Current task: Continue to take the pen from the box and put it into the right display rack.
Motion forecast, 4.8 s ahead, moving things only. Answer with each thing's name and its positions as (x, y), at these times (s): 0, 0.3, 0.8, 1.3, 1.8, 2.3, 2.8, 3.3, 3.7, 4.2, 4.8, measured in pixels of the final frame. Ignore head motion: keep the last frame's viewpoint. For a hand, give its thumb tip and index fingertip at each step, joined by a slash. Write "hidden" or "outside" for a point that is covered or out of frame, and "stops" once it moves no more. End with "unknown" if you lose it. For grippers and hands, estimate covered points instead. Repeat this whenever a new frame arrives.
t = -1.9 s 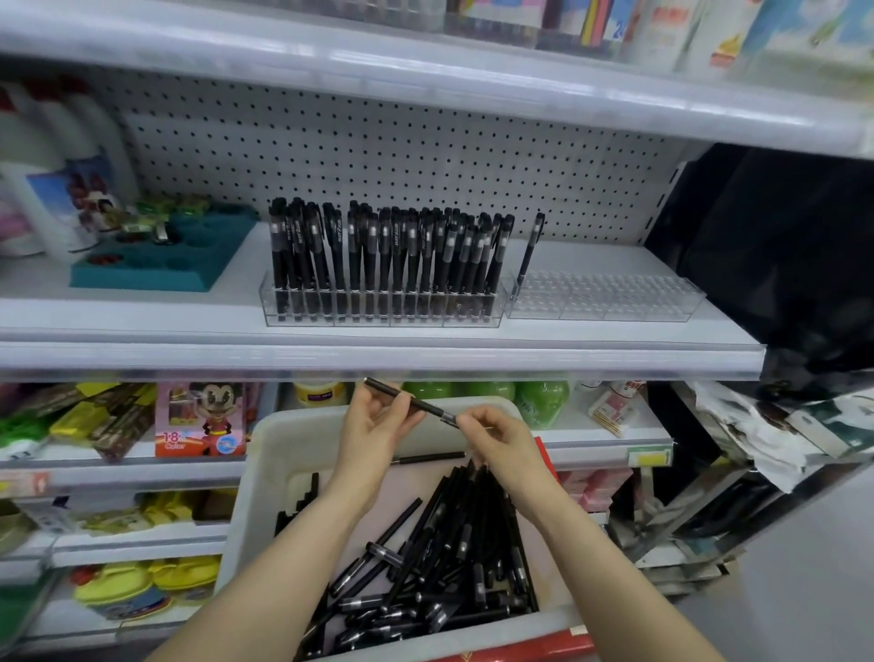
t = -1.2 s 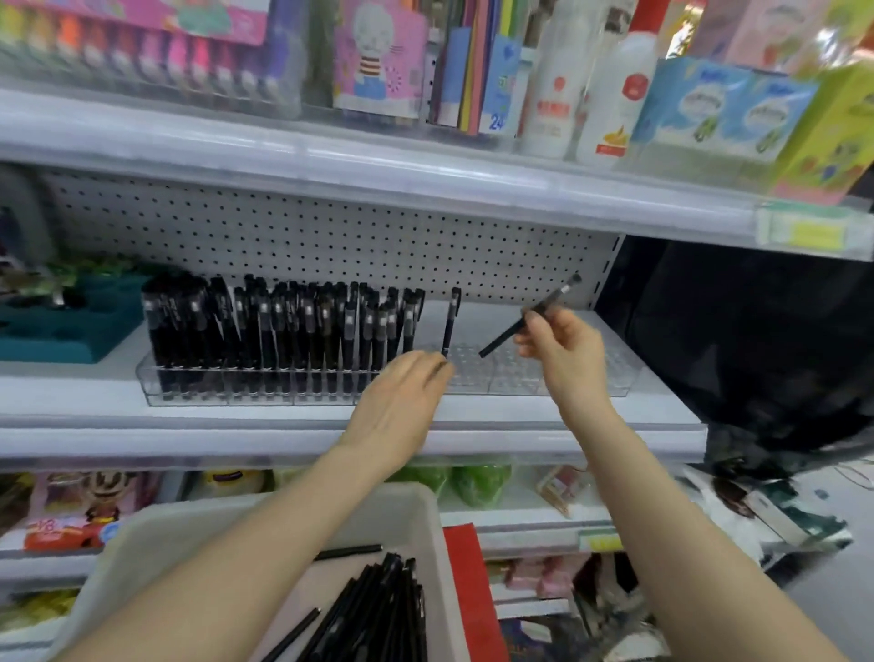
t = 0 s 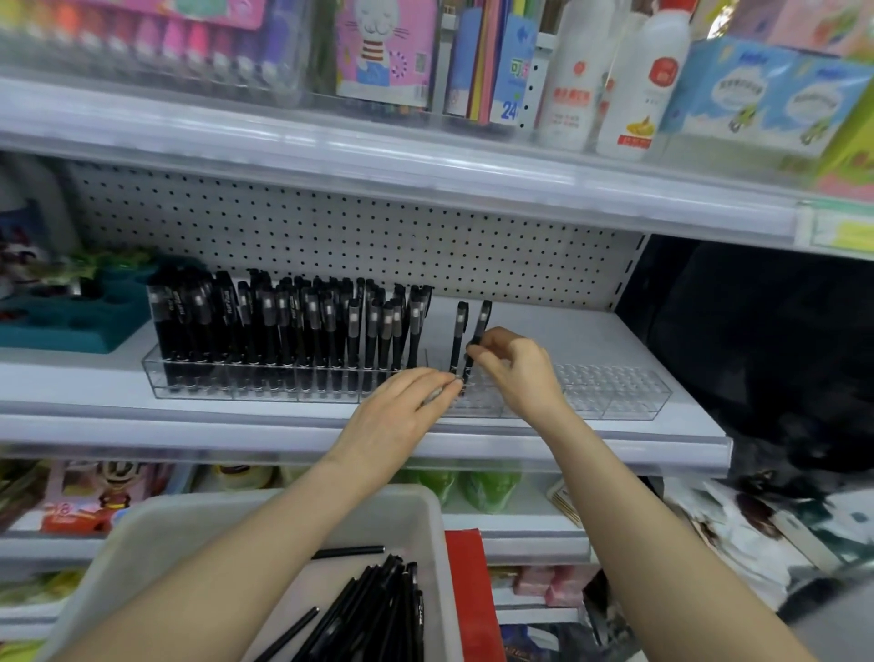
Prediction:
black gel pen: (477, 340) (473, 337) (471, 338) (451, 332) stops
black gel pen: hidden hidden hidden hidden hidden (339, 599) (369, 509) (451, 391) (492, 370) (483, 325) (470, 337)
left hand: (407, 433)/(449, 381) (417, 416)/(448, 377) (422, 414)/(451, 375) (418, 403)/(452, 367) (406, 408)/(454, 369) (399, 409)/(434, 369) (394, 410)/(433, 368) (429, 384)/(449, 351) (444, 395)/(445, 377) (412, 399)/(432, 369) (409, 398)/(431, 363)
right hand: (470, 347)/(474, 357) (469, 345)/(468, 351) (468, 350)/(468, 348) (420, 490)/(412, 486) (396, 569)/(377, 550) (372, 595)/(350, 585) (361, 532)/(361, 518) (466, 408)/(453, 404) (495, 365)/(496, 366) (486, 315)/(483, 325) (471, 354)/(482, 335)

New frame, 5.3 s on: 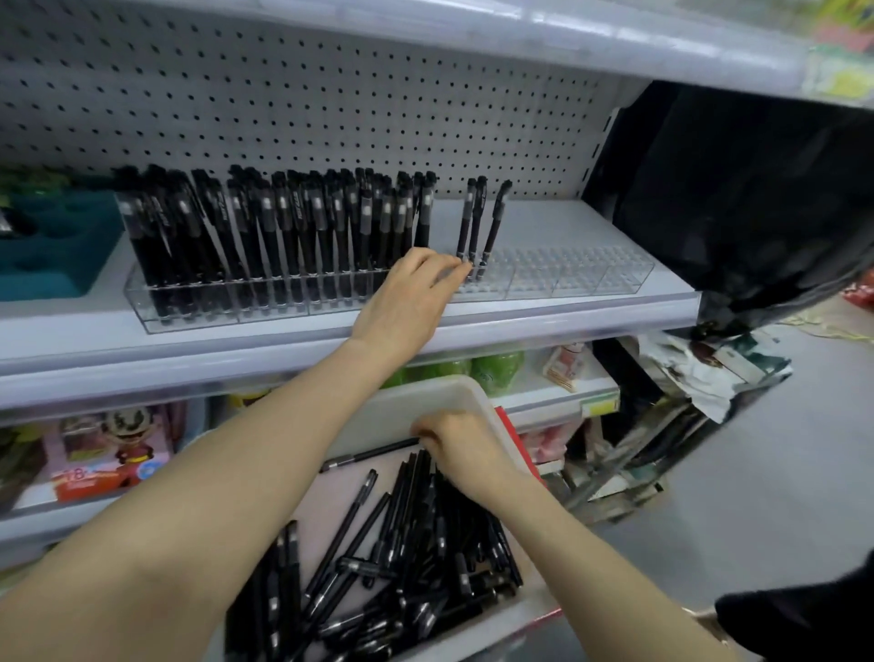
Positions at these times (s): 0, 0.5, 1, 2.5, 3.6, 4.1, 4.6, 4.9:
black gel pen: (369, 453) (373, 483) (475, 361) (509, 222) stops
black gel pen: hidden hidden hidden hidden (353, 528) (462, 364) (584, 210) (563, 210)
right hand: (427, 438)/(411, 437) (407, 462)/(402, 456) (467, 369)/(465, 379) (504, 233)/(508, 247) (391, 505)/(394, 483) (479, 350)/(480, 348) (617, 191)/(621, 188) (588, 190)/(596, 180)

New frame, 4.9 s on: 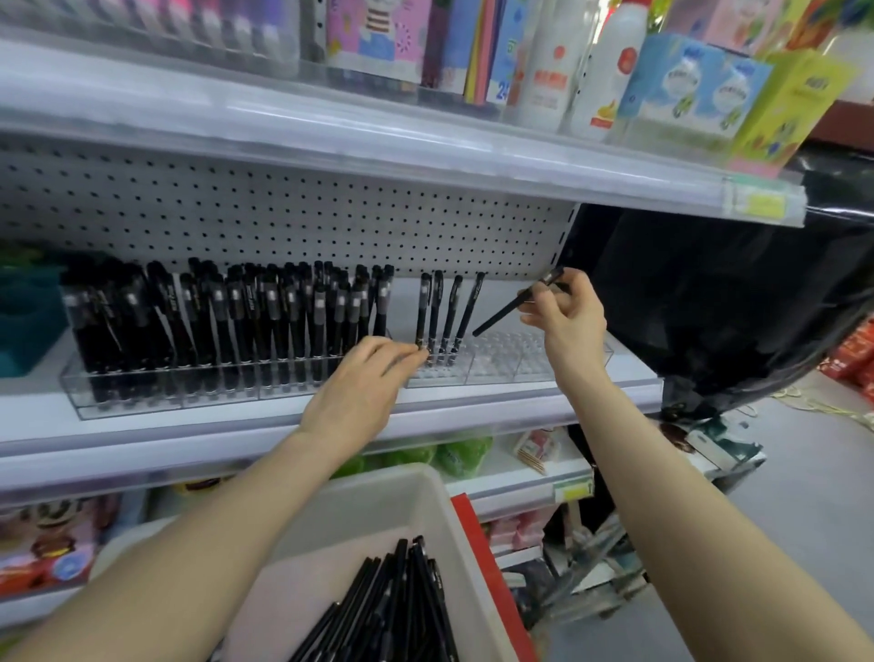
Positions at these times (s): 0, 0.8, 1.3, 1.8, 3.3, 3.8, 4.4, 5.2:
black gel pen: (518, 303) (477, 311) stops
black gel pen: hidden hidden hidden (324, 633) (498, 309) stops
right hand: (540, 286)/(548, 277) (479, 314)/(481, 308) (406, 458)/(399, 456) (363, 601)/(345, 585) (496, 314)/(504, 332) (491, 321)/(499, 340) (432, 451)/(426, 449) (367, 609)/(355, 601)

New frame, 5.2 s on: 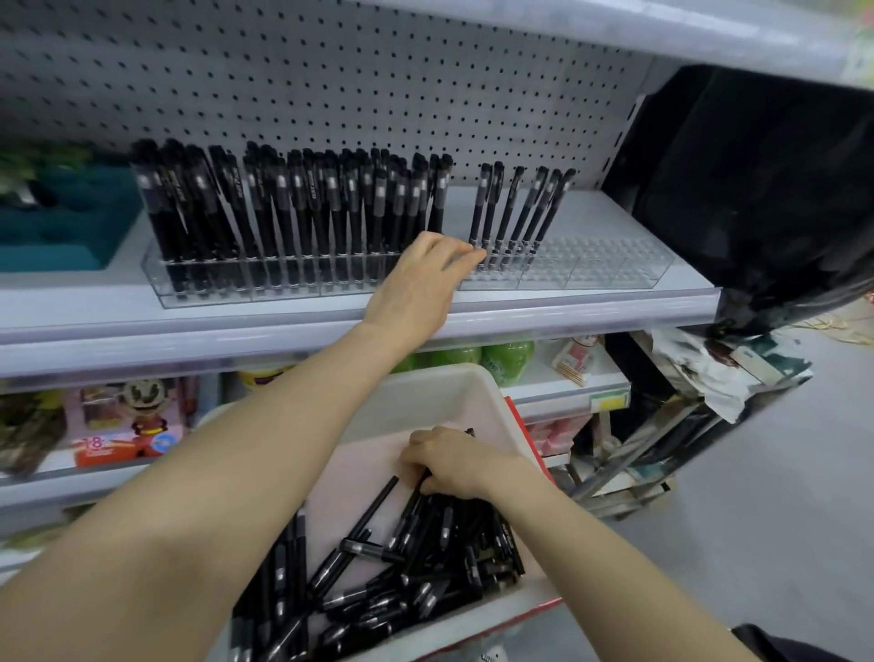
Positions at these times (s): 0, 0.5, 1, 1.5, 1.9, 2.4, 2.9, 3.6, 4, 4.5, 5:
black gel pen: (412, 502) (429, 409) (604, 231) (577, 198) (559, 212) stops
black gel pen: hidden hidden hidden hidden hidden hidden (419, 499) (420, 438) (568, 264) (612, 194) (570, 212)
left hand: (436, 284)/(475, 243) (432, 287)/(475, 246) (457, 295)/(502, 250) (466, 288)/(500, 249) (456, 287)/(499, 245) (460, 285)/(500, 242) (452, 282)/(496, 239) (450, 284)/(501, 240) (479, 283)/(500, 246) (496, 276)/(510, 244) (497, 276)/(510, 245)
right hand: (425, 485)/(413, 478) (443, 429)/(437, 419) (596, 237)/(597, 237) (570, 204)/(567, 214) (553, 224)/(554, 230) (559, 235)/(562, 223) (443, 448)/(429, 449) (445, 439)/(429, 429) (563, 268)/(551, 274) (614, 189)/(610, 200) (566, 221)/(571, 236)

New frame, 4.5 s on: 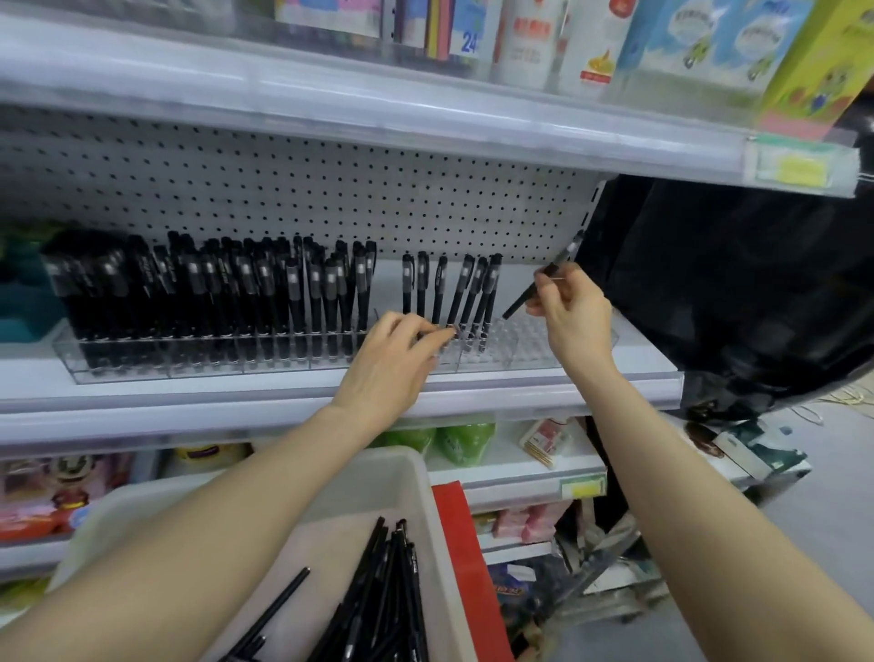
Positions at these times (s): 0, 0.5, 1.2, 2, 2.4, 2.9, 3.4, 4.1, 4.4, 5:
black gel pen: (541, 280) (507, 294) stops
black gel pen: hidden hidden hidden (341, 599) (343, 592) (422, 418) (582, 301) (523, 295) stops
left hand: (429, 357)/(442, 325) (430, 356)/(443, 326) (426, 359)/(442, 325) (417, 365)/(444, 320) (425, 361)/(448, 315) (427, 351)/(448, 321) (461, 351)/(466, 323) (447, 357)/(463, 325) (421, 364)/(449, 326) (380, 372)/(436, 324)
right hand: (543, 275)/(541, 285) (504, 302)/(511, 317) (509, 326)/(519, 311) (386, 585)/(351, 581) (375, 564)/(351, 563) (428, 446)/(405, 436) (580, 301)/(590, 294) (519, 288)/(520, 292) (513, 306)/(518, 306) (386, 477)/(378, 472)

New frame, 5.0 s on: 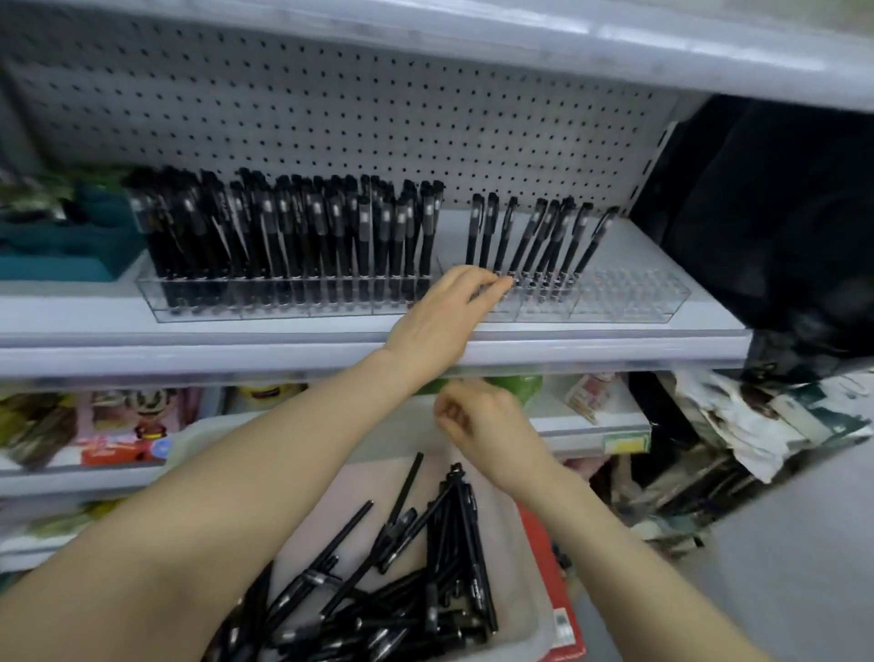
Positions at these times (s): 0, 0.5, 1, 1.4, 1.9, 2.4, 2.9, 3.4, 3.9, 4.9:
black gel pen: (403, 498) (392, 506) (526, 350) (679, 248) (610, 243) stops
black gel pen: hidden hidden hidden hidden hidden hidden (415, 537) (415, 537) (416, 518) (658, 225)
left hand: (440, 321)/(500, 273) (447, 323)/(506, 268) (472, 310)/(506, 270) (523, 308)/(543, 272) (495, 313)/(535, 274) (496, 317)/(537, 277) (463, 315)/(496, 275) (460, 315)/(496, 275) (458, 315)/(498, 272) (506, 307)/(538, 275)
right hand: (448, 421)/(441, 416) (431, 486)/(409, 477) (519, 351)/(516, 359) (673, 248)/(674, 267) (604, 246)/(612, 265) (596, 255)/(598, 266) (611, 275)/(619, 256) (444, 486)/(423, 485) (448, 497)/(419, 491) (672, 213)/(662, 234)

